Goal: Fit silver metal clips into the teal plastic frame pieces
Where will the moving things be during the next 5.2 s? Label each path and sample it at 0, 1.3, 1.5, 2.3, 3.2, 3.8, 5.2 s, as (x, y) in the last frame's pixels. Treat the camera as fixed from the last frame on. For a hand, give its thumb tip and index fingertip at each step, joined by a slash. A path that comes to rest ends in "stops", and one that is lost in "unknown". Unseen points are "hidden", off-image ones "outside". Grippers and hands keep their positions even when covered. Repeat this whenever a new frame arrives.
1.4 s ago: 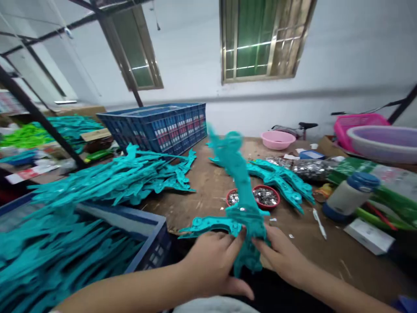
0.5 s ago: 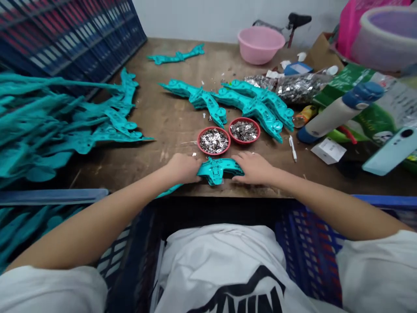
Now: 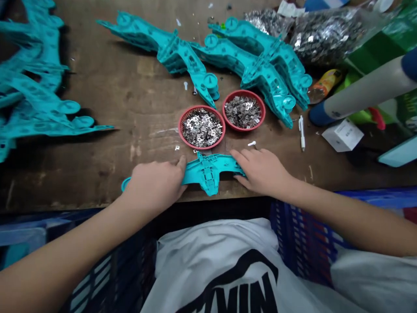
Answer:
silver metal clip: hidden hidden hidden (253, 107) (256, 106) (242, 158) hidden
left hand: (180, 181)/(179, 161) (183, 175)/(176, 169) (185, 174)/(182, 163) (189, 175)/(191, 159) (190, 174)/(190, 160) (193, 179)/(190, 167) (192, 174)/(194, 164)
right hand: (237, 173)/(229, 152) (242, 118)/(239, 113) (246, 117)/(244, 113) (253, 109)/(248, 108) (253, 109)/(254, 108) (233, 162)/(240, 162) (194, 126)/(196, 126)

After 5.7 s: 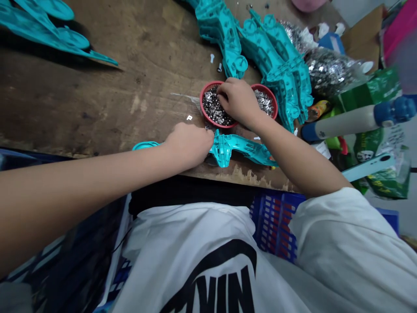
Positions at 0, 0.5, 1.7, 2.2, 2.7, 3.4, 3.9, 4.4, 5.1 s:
teal plastic frame piece: (222, 148) hidden (205, 146) (205, 147) (218, 153) (211, 148) stops
small orange and yellow screwdriver: (269, 157) (269, 157) (266, 152) (250, 150) (250, 152) stops
right hand: (213, 95)/(214, 97) (257, 125)/(253, 126) (265, 158)/(269, 157) (254, 152)/(247, 150) (252, 156)/(246, 155) (253, 155)/(249, 154) (254, 153)/(251, 154) (254, 157)/(251, 158) (254, 156)/(245, 160)

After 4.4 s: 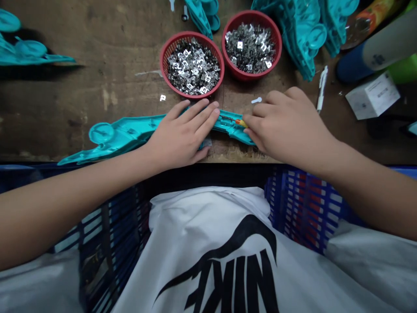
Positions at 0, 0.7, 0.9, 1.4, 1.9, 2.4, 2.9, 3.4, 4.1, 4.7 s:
small orange and yellow screwdriver: (241, 123) (236, 125) (238, 123) (238, 123) (252, 98) (248, 99) (247, 107) (258, 88) (253, 90) (249, 91)
right hand: (248, 127)/(249, 128) (245, 126)/(240, 133) (248, 122)/(242, 127) (248, 120)/(242, 125) (261, 103)/(257, 101) (236, 109)/(235, 102) (231, 118)/(228, 104) (254, 99)/(247, 89) (235, 126)/(227, 125) (234, 129)/(235, 127)

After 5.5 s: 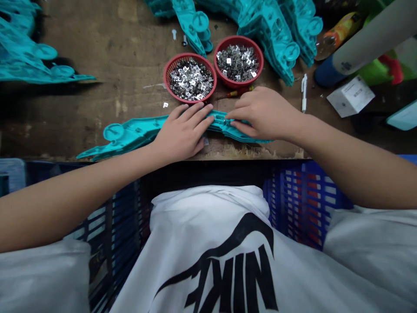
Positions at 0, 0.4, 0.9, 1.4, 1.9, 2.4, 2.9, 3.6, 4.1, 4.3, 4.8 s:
right hand: (233, 122)/(228, 121) (232, 124)/(227, 123) (227, 119)/(225, 119) (223, 114)/(222, 120) (223, 117)/(223, 120) stops

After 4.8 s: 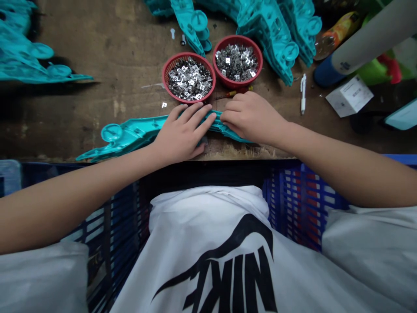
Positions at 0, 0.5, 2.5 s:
teal plastic frame piece: (195, 125) (195, 125) (191, 135)
left hand: (202, 143)/(218, 113) (204, 145)/(217, 113) (170, 138)/(181, 137)
right hand: (221, 119)/(222, 120) (221, 119)/(220, 122) (219, 140)/(201, 149)

